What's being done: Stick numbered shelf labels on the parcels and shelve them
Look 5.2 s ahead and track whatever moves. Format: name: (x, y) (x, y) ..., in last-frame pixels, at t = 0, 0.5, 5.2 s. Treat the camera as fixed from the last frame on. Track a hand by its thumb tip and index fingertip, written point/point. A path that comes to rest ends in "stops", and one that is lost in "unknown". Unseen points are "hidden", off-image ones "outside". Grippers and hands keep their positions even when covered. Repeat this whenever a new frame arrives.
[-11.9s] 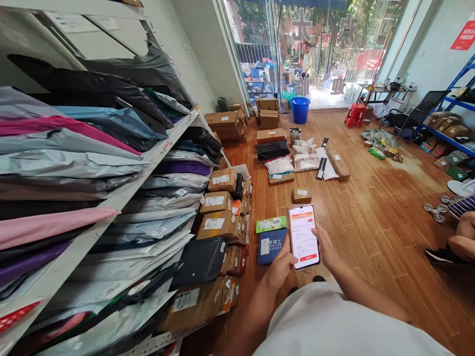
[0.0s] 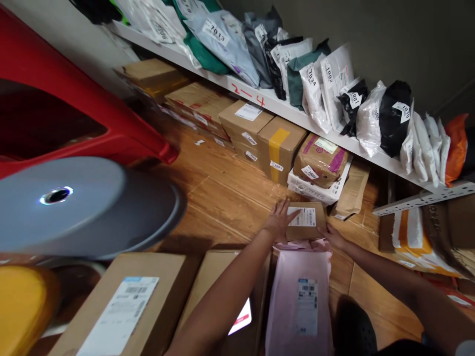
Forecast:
small flat brown box with white label: (304, 220) (252, 201) (246, 214)
worn flat brown cardboard parcel: (351, 191) (352, 189) (163, 114)
left hand: (285, 247)/(297, 211) (263, 216)/(240, 198) (123, 288)/(132, 284)
right hand: (317, 227)/(314, 222) (339, 212)/(352, 204) (182, 111)/(198, 114)

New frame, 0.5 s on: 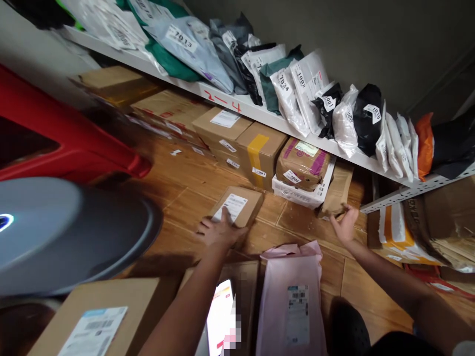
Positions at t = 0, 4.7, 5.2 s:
small flat brown box with white label: (235, 211) (229, 225) (229, 225)
worn flat brown cardboard parcel: (338, 190) (126, 124) hidden
left hand: (247, 226)/(222, 208) (81, 326)/(94, 319) (78, 326)/(92, 320)
right hand: (326, 213)/(339, 204) (147, 120)/(168, 122) unknown

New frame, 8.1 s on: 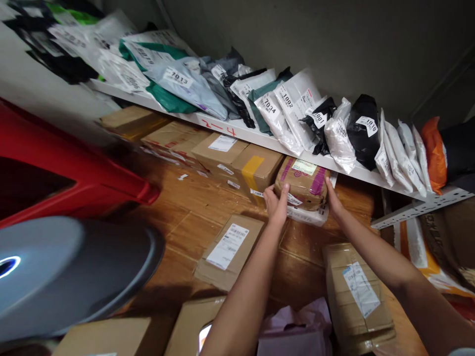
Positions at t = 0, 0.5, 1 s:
brown box with purple tape: (302, 183) (342, 200) (355, 207)
white box with black cow print: (309, 213) (309, 213) (304, 191)
left hand: (288, 185)/(279, 186) (346, 253)/(327, 221) (306, 207)/(309, 210)

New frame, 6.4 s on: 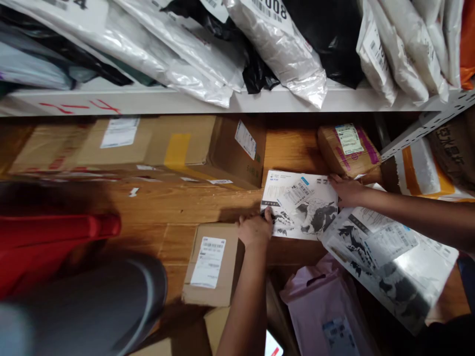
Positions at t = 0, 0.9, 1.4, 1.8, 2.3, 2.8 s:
right hand: (340, 204)/(326, 182) outside (295, 351)/(289, 342) outside/(266, 351) outside/(284, 352) outside/(269, 349)

